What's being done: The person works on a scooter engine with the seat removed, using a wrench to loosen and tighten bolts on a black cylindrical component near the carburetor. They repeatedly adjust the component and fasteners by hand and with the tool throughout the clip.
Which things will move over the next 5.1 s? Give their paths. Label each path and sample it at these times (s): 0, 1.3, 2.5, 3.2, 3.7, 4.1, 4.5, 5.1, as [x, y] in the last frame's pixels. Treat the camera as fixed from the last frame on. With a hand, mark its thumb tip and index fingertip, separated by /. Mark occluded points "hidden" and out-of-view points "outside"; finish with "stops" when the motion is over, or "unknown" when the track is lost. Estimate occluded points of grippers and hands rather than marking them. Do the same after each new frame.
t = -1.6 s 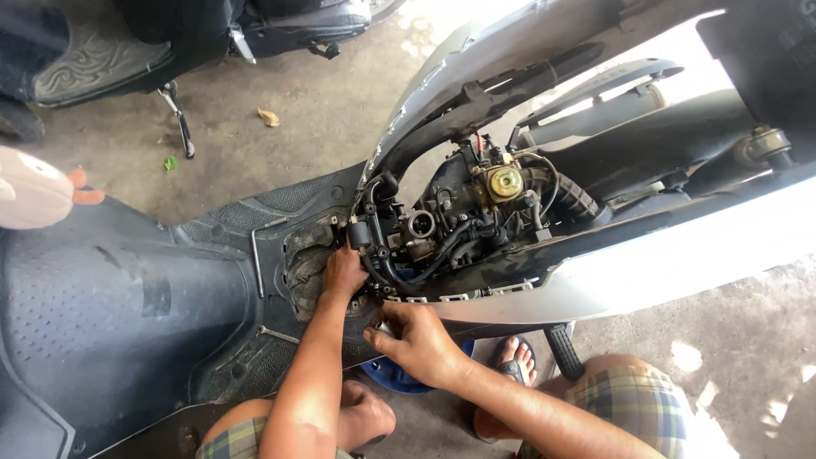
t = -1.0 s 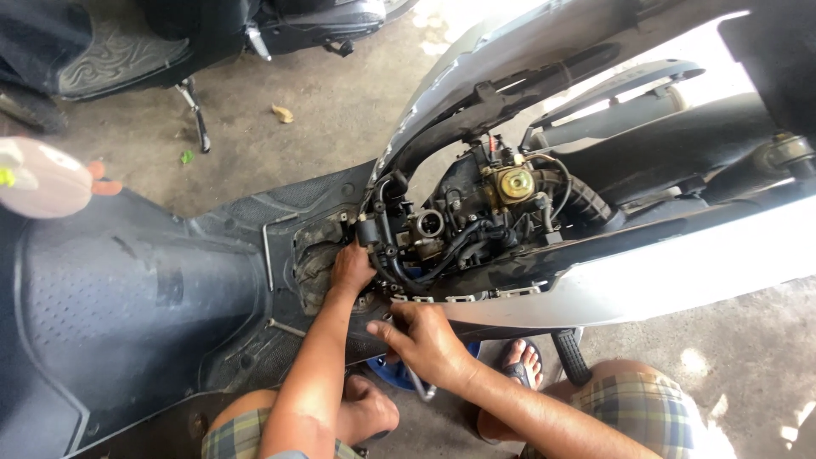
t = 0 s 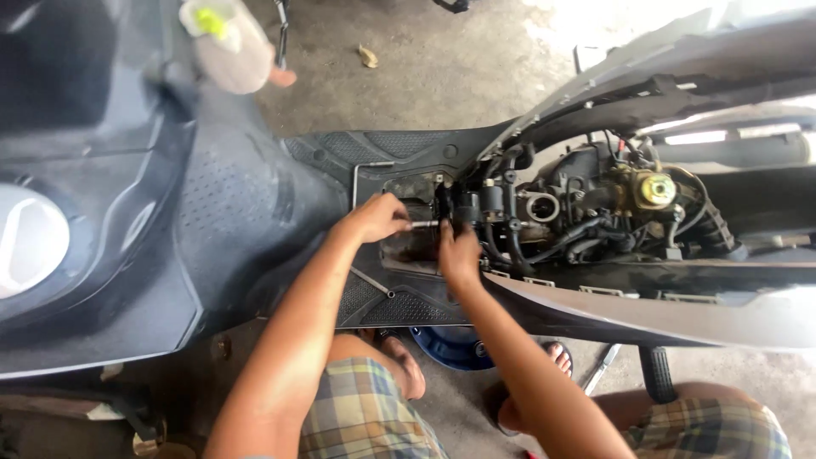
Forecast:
left hand: [412, 229]/[412, 225] [396, 213]/[402, 207] [398, 217]/[391, 210] [400, 210]/[399, 209] [409, 220]/[403, 210] [411, 220]/[401, 217] [416, 225]/[403, 220] [411, 227]/[407, 214]

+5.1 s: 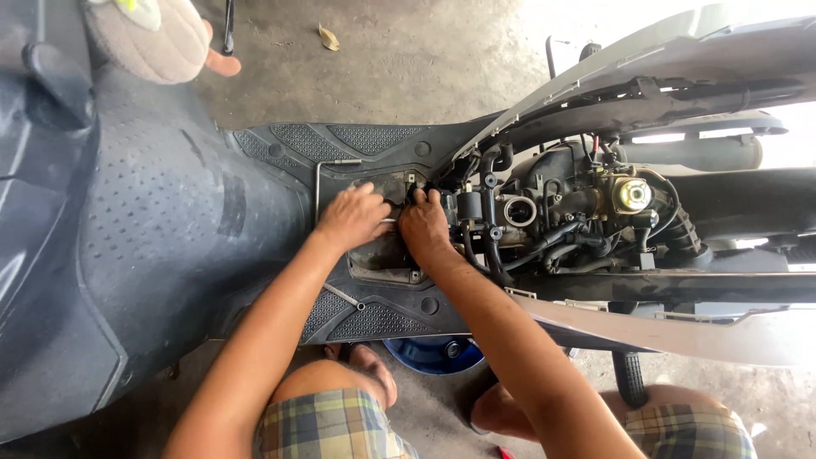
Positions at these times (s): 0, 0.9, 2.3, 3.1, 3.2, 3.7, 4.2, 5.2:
L-shaped metal socket wrench: [388, 221] [385, 212] [424, 257] [425, 252] [426, 250] [425, 256] hidden hidden
left hand: [385, 230]/[380, 216] [384, 212]/[373, 215] [420, 224]/[428, 203] [424, 223]/[432, 201] [422, 223]/[431, 200] [423, 223]/[424, 202] [430, 207]/[430, 202] [435, 217]/[431, 221]
right hand: [416, 228]/[417, 222] [404, 216]/[408, 207] [437, 286]/[434, 253] [433, 281]/[434, 250] [432, 276]/[435, 248] [436, 286]/[436, 253] [424, 256]/[425, 248] [422, 220]/[426, 213]

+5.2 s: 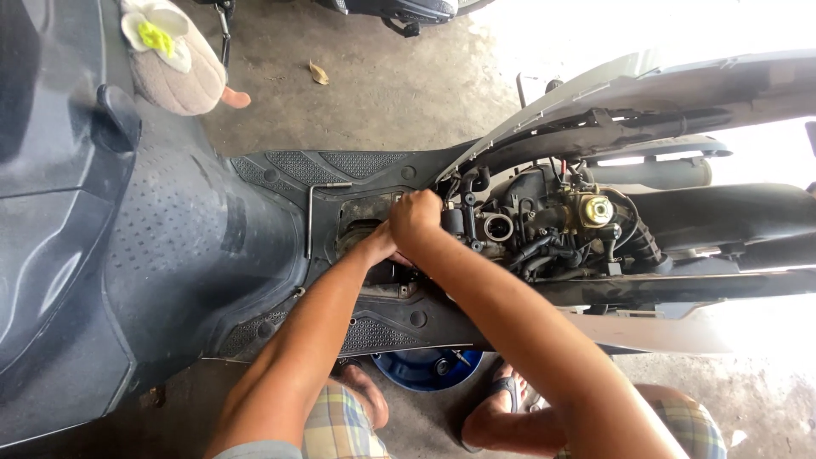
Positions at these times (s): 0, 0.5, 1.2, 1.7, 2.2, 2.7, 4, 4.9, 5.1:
left hand: [418, 227]/[416, 232] [411, 244]/[411, 216] [407, 249]/[405, 213] [409, 225]/[414, 227] [396, 248]/[411, 230] [411, 234]/[415, 221] [409, 211]/[416, 222] [406, 250]/[407, 213] [409, 254]/[403, 212]
right hand: [406, 227]/[410, 221] [406, 198]/[411, 194] [420, 200]/[418, 198] [405, 253]/[411, 248] [417, 277]/[421, 270] [411, 285]/[419, 272] [404, 251]/[406, 242] [419, 204]/[419, 192] [410, 197]/[416, 189]

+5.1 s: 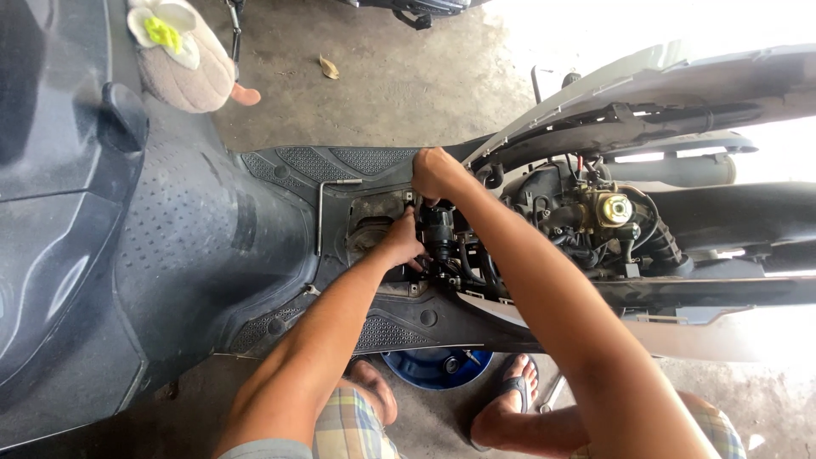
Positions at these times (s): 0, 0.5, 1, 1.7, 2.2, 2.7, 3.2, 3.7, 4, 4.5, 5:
L-shaped metal socket wrench: hidden [428, 164] [534, 366] [555, 333] [568, 355] [564, 353] [534, 359] [437, 328] [403, 290] [370, 273] [362, 270]
left hand: [427, 253]/[422, 210] [422, 248]/[432, 218] [418, 255]/[420, 211] [426, 260]/[418, 217] [424, 260]/[420, 221] [428, 261]/[419, 214] [425, 259]/[424, 211] [414, 258]/[424, 222] [420, 237]/[426, 216] [411, 247]/[425, 218] [399, 254]/[427, 212]
right hand: [429, 195]/[435, 186] [446, 157]/[453, 154] [508, 309]/[503, 304] [529, 309]/[526, 301] [539, 296]/[532, 298] [541, 296]/[532, 292] [518, 306]/[513, 308] [435, 330]/[428, 342] [401, 293]/[389, 305] [384, 259]/[370, 261] [376, 257]/[364, 257]

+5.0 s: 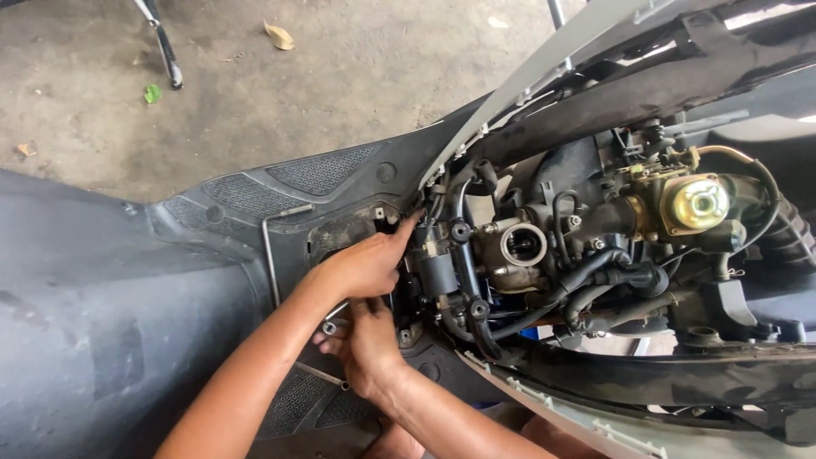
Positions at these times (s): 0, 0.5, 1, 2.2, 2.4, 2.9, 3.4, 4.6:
L-shaped metal socket wrench: [338, 311] [333, 309] [332, 303] [364, 279] [364, 281] [368, 292] [364, 284] [241, 270]
left hand: [387, 276]/[416, 207] [391, 280]/[415, 205] [394, 277]/[411, 206] [333, 301]/[329, 273] [333, 304]/[325, 276] [292, 275]/[307, 262] unknown
right hand: [353, 291]/[340, 290] [345, 291]/[333, 282] [343, 290]/[336, 283] [350, 275]/[344, 283] [359, 273]/[350, 281] [352, 321]/[349, 324] [360, 307]/[361, 324] [243, 276]/[254, 250]

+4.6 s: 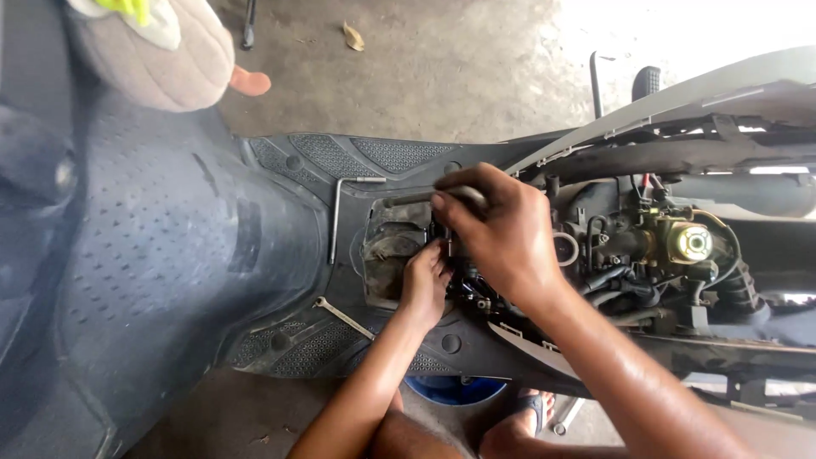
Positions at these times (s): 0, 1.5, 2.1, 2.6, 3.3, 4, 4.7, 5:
L-shaped metal socket wrench: [431, 196] hidden hidden hidden hidden [426, 243] hidden hidden
left hand: [434, 249]/[445, 240] [440, 252]/[443, 245] [445, 268]/[440, 260] [430, 241]/[444, 237] [428, 247]/[446, 247] [419, 248]/[439, 248] [428, 240]/[444, 239] [434, 260]/[439, 253]
right hand: [438, 199]/[442, 185] [371, 247]/[379, 245] [379, 234]/[376, 233] [350, 250]/[374, 245] [362, 241]/[384, 230] [364, 242]/[377, 231] [396, 259]/[398, 252] [385, 235]/[384, 232]

